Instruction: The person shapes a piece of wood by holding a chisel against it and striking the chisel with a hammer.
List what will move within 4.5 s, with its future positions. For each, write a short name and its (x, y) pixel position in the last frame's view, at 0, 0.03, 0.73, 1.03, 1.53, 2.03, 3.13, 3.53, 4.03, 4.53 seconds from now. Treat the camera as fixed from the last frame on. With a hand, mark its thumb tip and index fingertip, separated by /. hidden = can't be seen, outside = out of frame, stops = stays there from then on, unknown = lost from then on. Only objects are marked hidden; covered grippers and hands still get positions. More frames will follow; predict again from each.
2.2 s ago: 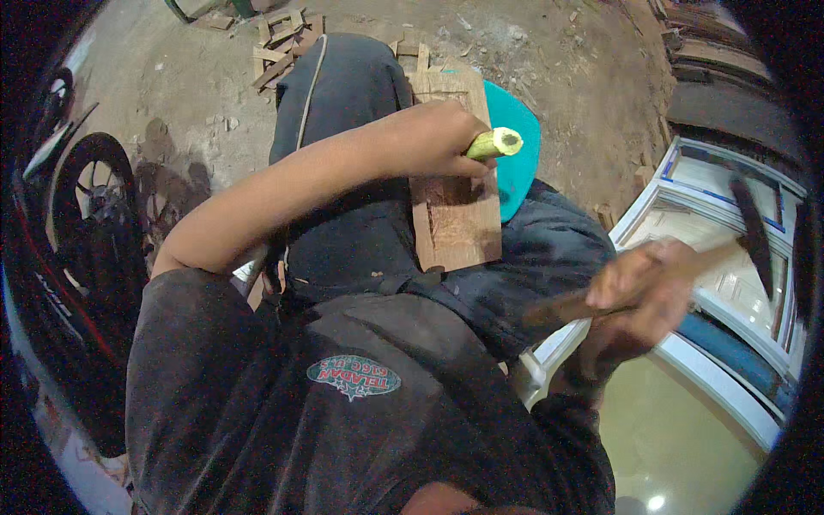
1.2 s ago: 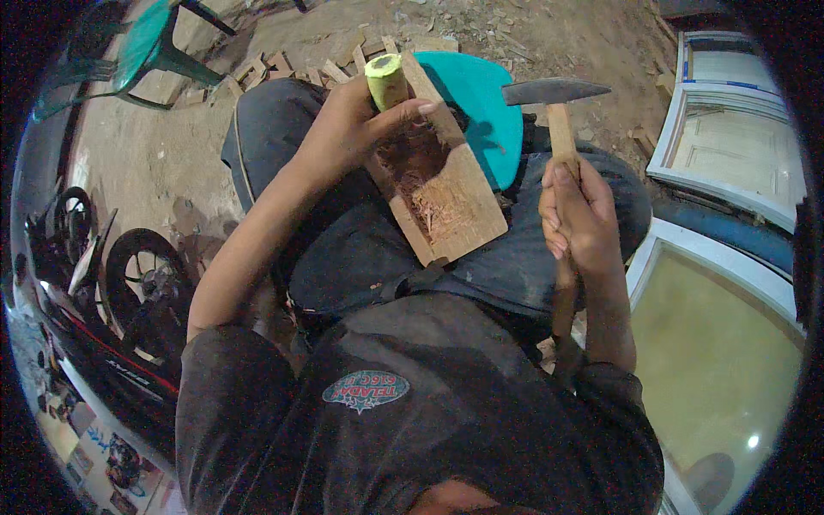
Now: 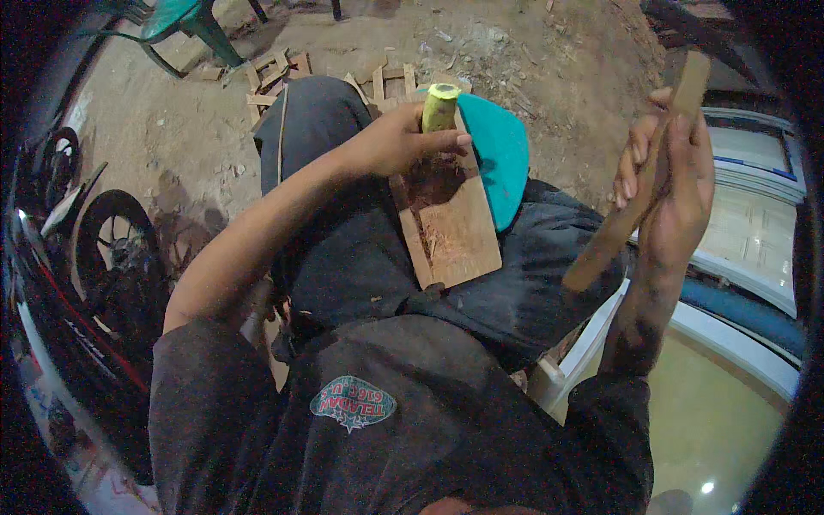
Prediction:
hammer with wooden handle: (680, 116) (684, 111) (534, 84) (572, 64) (571, 73) (664, 95) (623, 71) (593, 72) (620, 70) (615, 91)
chisel with yellow-green handle: (438, 121) (436, 119) (441, 122) (425, 102) (427, 113) (443, 132) (441, 113) (443, 115) (439, 110) (453, 135)
left hand: (468, 140)/(461, 141) (465, 141)/(459, 142) (469, 140)/(464, 144) (458, 109)/(452, 116) (462, 125)/(454, 127) (476, 149)/(469, 146) (469, 127)/(461, 132) (473, 131)/(463, 137) (472, 124)/(462, 131) (483, 153)/(473, 153)
right hand: (673, 124)/(646, 99) (686, 112)/(658, 83) (536, 99)/(540, 101) (566, 67)/(557, 86) (564, 78)/(551, 99) (661, 95)/(621, 88) (609, 53)/(594, 67) (563, 79)/(558, 83) (618, 67)/(597, 80) (605, 93)/(589, 108)

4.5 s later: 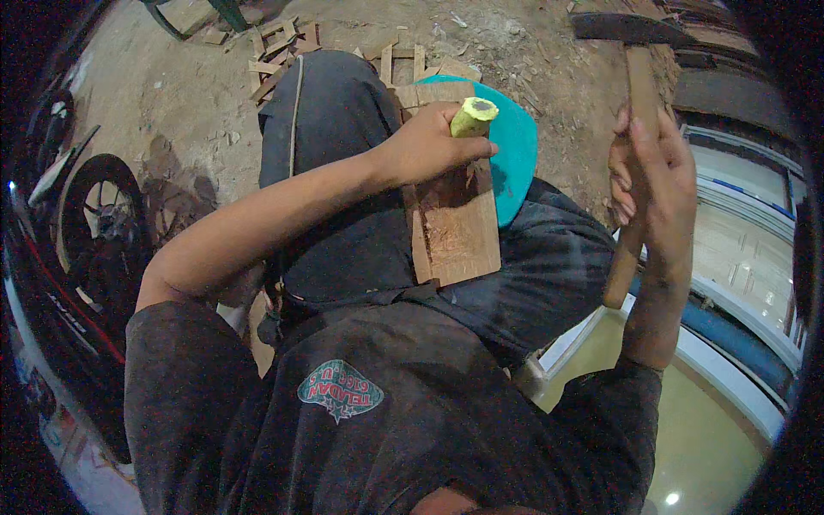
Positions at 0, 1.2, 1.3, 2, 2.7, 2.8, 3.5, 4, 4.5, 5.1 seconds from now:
hammer with wooden handle: (644, 113) (587, 148) (626, 146) (632, 157) (589, 161) (665, 139) (634, 142) (584, 121) (558, 140) (555, 139)
chisel with yellow-green handle: (466, 127) (473, 133) (456, 101) (471, 131) (479, 132) (477, 126) (469, 114) (459, 104) (460, 110) (465, 117)
left hand: (495, 150)/(483, 148) (495, 153)/(483, 151) (487, 119)/(476, 123) (502, 152)/(490, 146) (506, 152)/(493, 150) (502, 149)/(486, 148) (499, 130)/(484, 134) (490, 126)/(480, 127) (489, 124)/(478, 129) (497, 130)/(483, 138)
right hand: (634, 114)/(614, 123) (581, 151)/(580, 151) (609, 152)/(601, 153) (620, 157)/(609, 158) (590, 160)/(583, 163) (638, 150)/(615, 145) (610, 114)/(604, 98) (564, 114)/(559, 116) (560, 124)/(558, 115) (560, 116)/(562, 107)

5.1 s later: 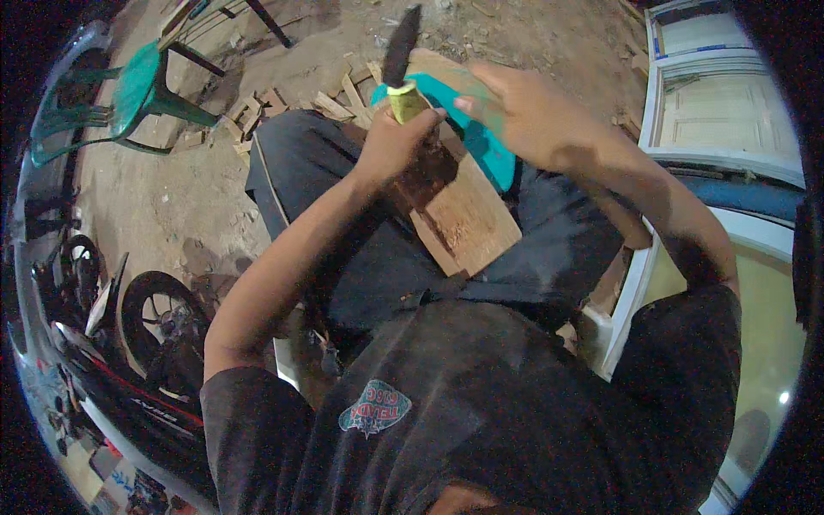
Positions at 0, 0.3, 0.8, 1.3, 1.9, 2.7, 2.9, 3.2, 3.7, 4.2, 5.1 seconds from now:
hammer with wooden handle: (470, 88) (478, 85) (532, 40) (491, 62) (522, 74) (522, 88) (522, 87) (521, 83) (503, 66) outside (560, 17)
chisel with yellow-green handle: (406, 111) (410, 110) (414, 108) (433, 137) (371, 109) (406, 113) (416, 109) (427, 105) (428, 98) (436, 107) (438, 101)
left hand: (439, 107)/(433, 119) (442, 110)/(436, 123) (447, 112)/(439, 124) (459, 142)/(450, 148) (404, 84)/(400, 106) (445, 102)/(434, 118) (455, 101)/(441, 115) (469, 104)/(449, 118) (471, 110)/(448, 111) (461, 135)/(432, 101) (459, 124)/(430, 111)
right hand: (454, 66)/(464, 55) (463, 81)/(469, 63) (484, 41)/(487, 28) (466, 79)/(479, 57) (502, 67)/(503, 76) (503, 76)/(502, 91) (503, 72)/(503, 88) (510, 65)/(489, 76) (500, 68)/(495, 72) outside/(532, 4) (539, 23)/(522, 25)

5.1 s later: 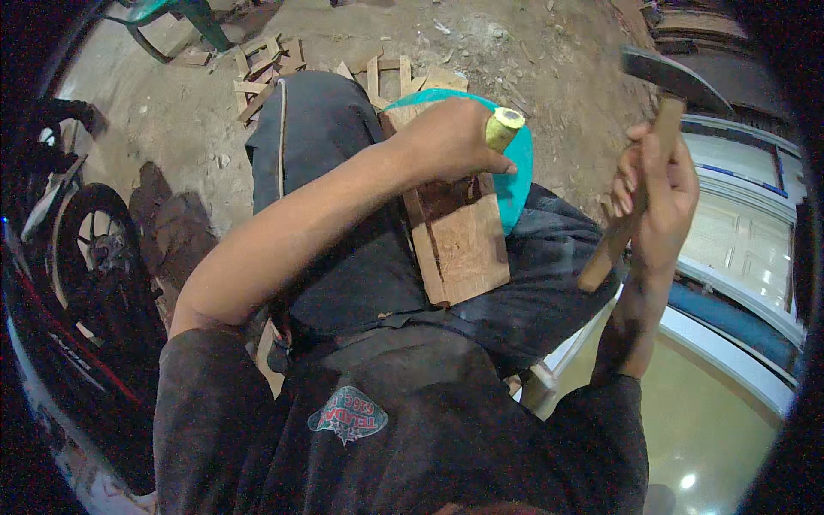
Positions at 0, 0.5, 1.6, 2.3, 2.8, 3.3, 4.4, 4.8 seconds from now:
hammer with wooden handle: (662, 144) (614, 130) (566, 153) (620, 140) (727, 129) (639, 122) (588, 140) (603, 110)
left hand: (507, 169)/(480, 142) (507, 163)/(482, 139) (506, 161)/(476, 146) (491, 183)/(459, 158) (496, 186)/(462, 160) (502, 176)/(469, 157) (506, 167)/(476, 149) (504, 167)/(471, 151)
right hand: (646, 140)/(625, 127) (597, 128)/(592, 136) (564, 154)/(570, 155) (615, 138)/(600, 154) (735, 115)/(699, 101) (621, 123)/(608, 137) (595, 140)/(604, 127) (597, 109)/(591, 128)

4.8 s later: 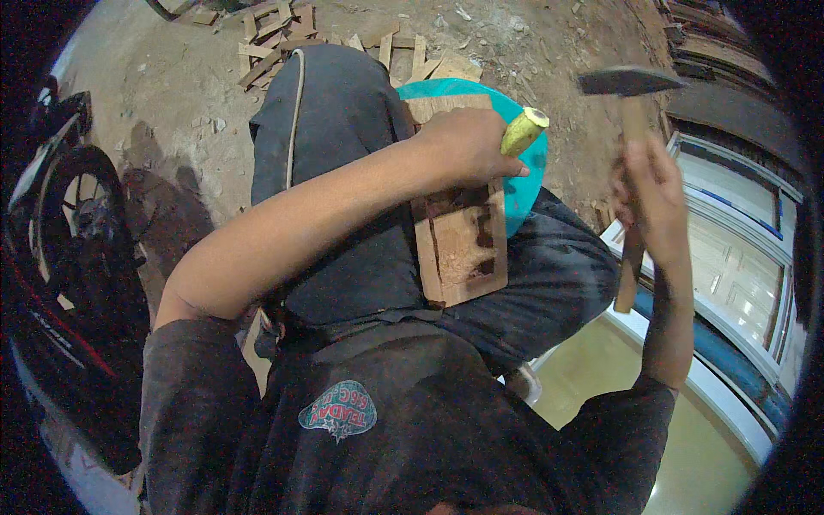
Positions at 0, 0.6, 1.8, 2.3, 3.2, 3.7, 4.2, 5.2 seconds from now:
hammer with wooden handle: (635, 142) (633, 147) (660, 186) (736, 261) (609, 174) (630, 162) (693, 172) (710, 289)
chisel with yellow-green handle: (515, 140) (522, 147) (524, 144) (518, 152) (514, 143) (518, 143) (511, 165) (511, 182)
left hand: (520, 174)/(487, 151) (522, 182)/(492, 155) (536, 179)/(503, 146) (521, 189)/(492, 156) (509, 180)/(488, 148) (509, 182)/(481, 149) (506, 202)/(475, 175) (502, 210)/(486, 178)
right hand: (630, 140)/(618, 155) (625, 146)/(611, 160) (656, 182)/(633, 189) (755, 249)/(737, 205) (616, 171)/(602, 186) (640, 153)/(632, 152) (682, 167)/(665, 162) (718, 277)/(707, 233)

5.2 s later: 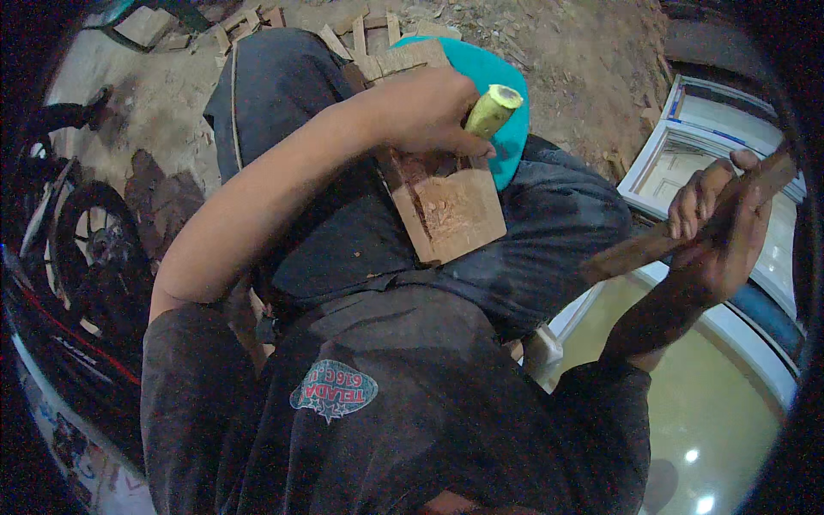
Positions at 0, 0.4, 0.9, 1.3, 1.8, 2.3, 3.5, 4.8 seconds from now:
hammer with wooden handle: (734, 200) (620, 142) (605, 128) (596, 122) (694, 120) (723, 127) (623, 105) (583, 174)
chisel with yellow-green handle: (484, 121) (489, 122) (488, 110) (491, 112) (495, 116) (494, 113) (472, 58) (508, 121)
left hand: (479, 151)/(458, 122) (483, 154)/(462, 122) (490, 146)/(463, 124) (496, 150)/(465, 127) (501, 150)/(470, 130) (503, 146)/(471, 126) (490, 88)/(466, 77) (537, 126)/(531, 123)
right hand: (740, 181)/(715, 132) (610, 140)/(598, 137) (597, 125)/(596, 120) (621, 105)/(614, 116) (692, 110)/(675, 106) (719, 109)/(697, 98) (622, 75)/(604, 72) (583, 82)/(572, 96)

